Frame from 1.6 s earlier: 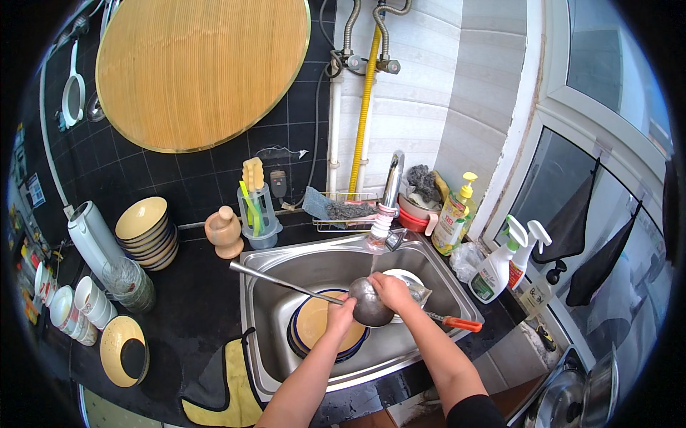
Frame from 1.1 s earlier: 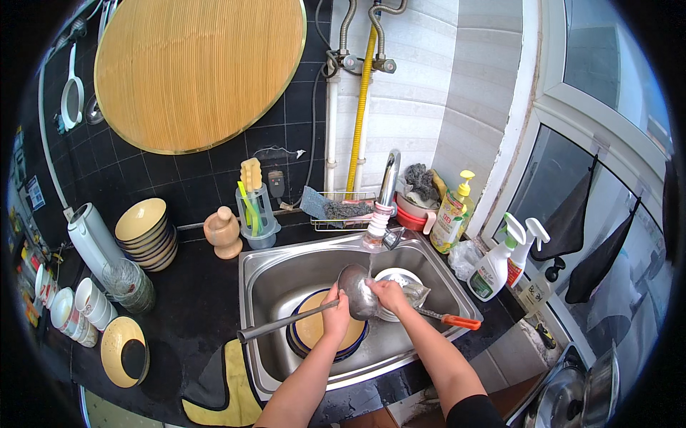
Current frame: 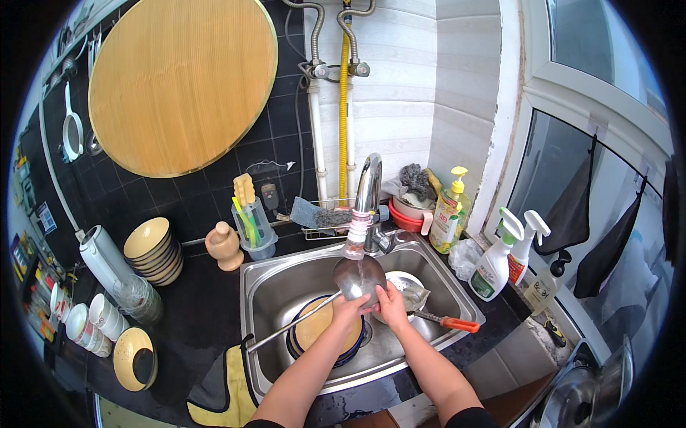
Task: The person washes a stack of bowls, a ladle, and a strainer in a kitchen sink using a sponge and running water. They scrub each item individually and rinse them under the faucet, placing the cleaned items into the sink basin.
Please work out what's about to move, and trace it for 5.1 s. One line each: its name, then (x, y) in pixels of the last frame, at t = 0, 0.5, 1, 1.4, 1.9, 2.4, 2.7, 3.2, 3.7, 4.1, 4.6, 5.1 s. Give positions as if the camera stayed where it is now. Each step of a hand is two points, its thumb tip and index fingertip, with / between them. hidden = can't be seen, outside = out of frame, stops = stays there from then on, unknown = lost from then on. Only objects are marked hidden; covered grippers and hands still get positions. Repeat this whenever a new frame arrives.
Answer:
long steel ladle: (337, 295) (337, 293) (340, 293) (349, 299) (345, 306) (324, 302) (321, 299) (342, 283) (407, 270) (445, 267) (405, 274) (352, 286)
left hand: (365, 292)/(362, 289) (364, 290)/(360, 287) (356, 292)/(359, 290) (345, 294)/(352, 291) (339, 301)/(348, 303) (322, 297)/(329, 298) (320, 292)/(325, 292) (338, 279)/(340, 275) (384, 271)/(390, 274) (349, 276)/(358, 280) (325, 270)/(338, 271) (335, 280)/(344, 277)
right hand: (377, 287)/(373, 286) (379, 286)/(374, 288) (384, 284)/(380, 286) (395, 282)/(394, 288) (395, 281)/(388, 285) (371, 300)/(365, 299) (366, 304)/(361, 291) (386, 287)/(390, 264) (453, 272)/(459, 244) (496, 264)/(499, 237) (455, 280)/(455, 257) (397, 293)/(397, 273)

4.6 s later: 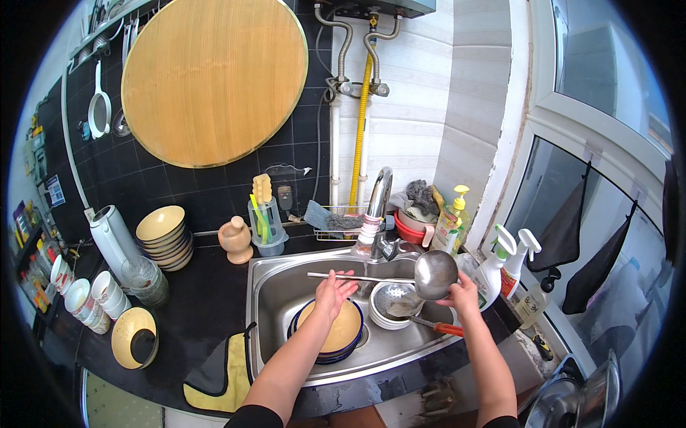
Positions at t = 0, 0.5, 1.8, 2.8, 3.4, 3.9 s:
long steel ladle: (405, 280) (354, 287) (328, 285) (338, 289) (329, 295) (333, 280)
left hand: (331, 271)/(343, 273) (339, 280)/(347, 278) (329, 283)/(333, 278) (337, 275)/(354, 279) (338, 284)/(347, 283) (338, 268)/(341, 260)
right hand: (450, 288)/(452, 268) (396, 297)/(397, 279) (374, 288)/(374, 272) (363, 275)/(384, 264) (366, 260)/(365, 265) (366, 282)/(378, 271)

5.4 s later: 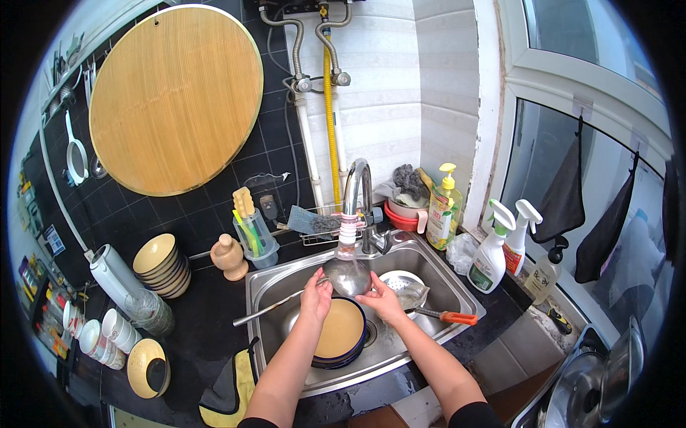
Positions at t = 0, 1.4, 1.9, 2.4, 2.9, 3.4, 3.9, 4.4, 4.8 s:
long steel ladle: (322, 282) (323, 287) (348, 290) (332, 299) (328, 294) (337, 289) (340, 300) (349, 292) (362, 296)
left hand: (317, 271)/(322, 267) (319, 271)/(328, 271) (353, 277)/(359, 270) (338, 291)/(345, 282) (324, 287)/(331, 277) (335, 279)/(340, 268) (350, 295)/(358, 289) (283, 300)/(288, 299) (290, 327)/(295, 332)
right hand: (360, 298)/(373, 272) (363, 285)/(376, 270) (367, 283)/(389, 274) (349, 275)/(363, 280) (379, 270)/(369, 273) (387, 276)/(379, 274) (387, 279)/(370, 292) (394, 289)/(391, 278) (409, 288)/(408, 275)

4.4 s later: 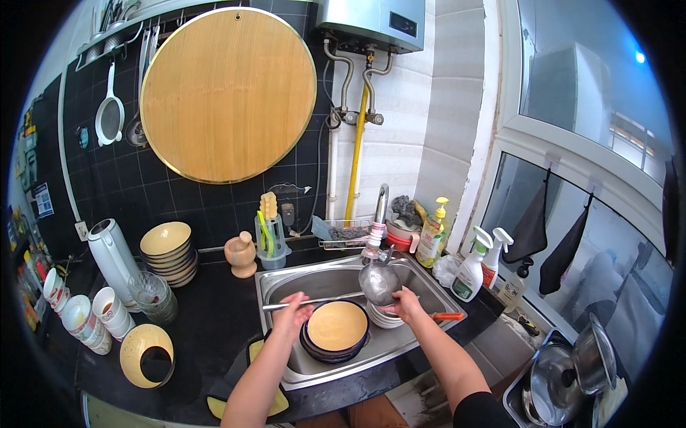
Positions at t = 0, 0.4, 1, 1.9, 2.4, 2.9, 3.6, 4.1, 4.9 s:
long steel ladle: (354, 295) (366, 299) (385, 278) (496, 273) (609, 323) (617, 352) (607, 376) (615, 366) (615, 366)
left hand: (302, 295)/(304, 295) (310, 318)/(312, 324) (325, 319)/(322, 312) (441, 308)/(444, 314) (583, 323)/(579, 331) (618, 330)/(606, 337) (504, 292)/(499, 303) (436, 283)/(435, 291) (339, 315)/(344, 313)
right hand: (393, 294)/(389, 285) (404, 294)/(404, 284) (402, 301)/(405, 290) (505, 303)/(501, 298) (591, 312)/(574, 325) (615, 348)/(610, 357) unknown

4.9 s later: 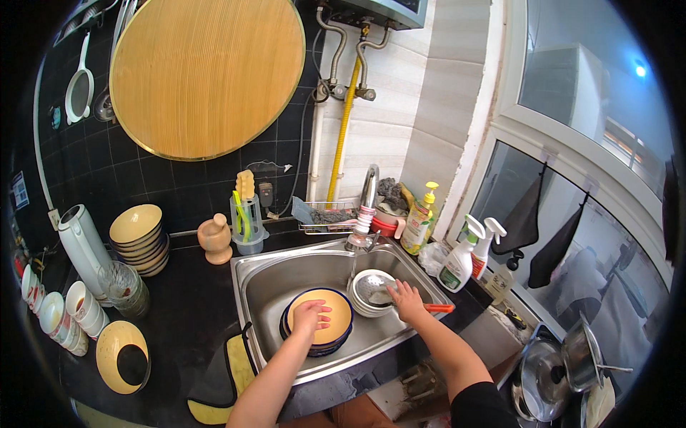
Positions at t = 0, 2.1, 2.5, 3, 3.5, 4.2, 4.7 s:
steel strainer with orange handle: (394, 301) (369, 285) (360, 277) (356, 280) (342, 279) (347, 279) (335, 288)
left hand: (320, 306)/(325, 303) (336, 292)/(338, 290) (336, 289)/(340, 286) (321, 284)/(330, 283) (338, 306)/(336, 305) (322, 291)/(320, 281) (342, 285)/(337, 279)
right hand: (400, 306)/(391, 288) (383, 270)/(380, 264) (356, 264)/(363, 263) (353, 280)/(355, 275) (338, 282)/(341, 275) (377, 281)/(371, 278) (368, 286)/(360, 286)

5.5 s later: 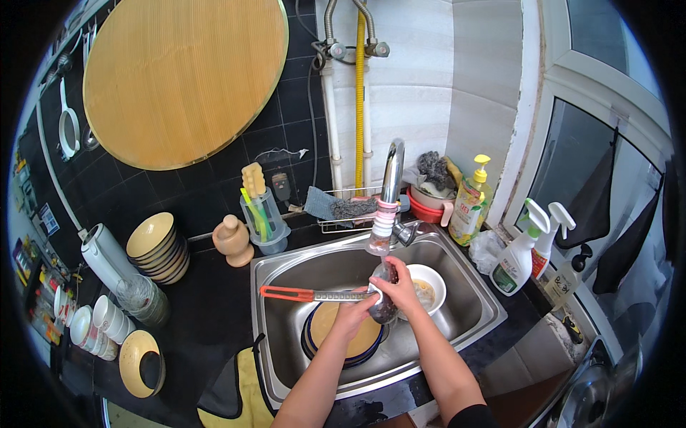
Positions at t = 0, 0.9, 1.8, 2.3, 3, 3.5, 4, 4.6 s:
steel strainer with orange handle: (359, 295) (359, 295) (350, 288) (356, 287) (363, 299) (372, 300) (374, 303) (375, 305)
white spray bottle with green trigger: (516, 260) (516, 260) (516, 260) (516, 260) (516, 260) (516, 260) (505, 268) (452, 307)
left hand: (376, 297)/(373, 287) (370, 294)/(365, 285) (343, 290)/(351, 280) (347, 291)/(360, 283) (349, 303)/(362, 300) (362, 303)/(373, 303) (378, 308)/(379, 298) (388, 313)/(389, 301)
right hand: (374, 277)/(386, 262) (403, 261)/(397, 268) (403, 271)/(394, 271) (406, 273)/(399, 274) (405, 249)/(415, 219) (525, 240)/(544, 231) (503, 237)/(509, 221) (419, 304)/(412, 292)

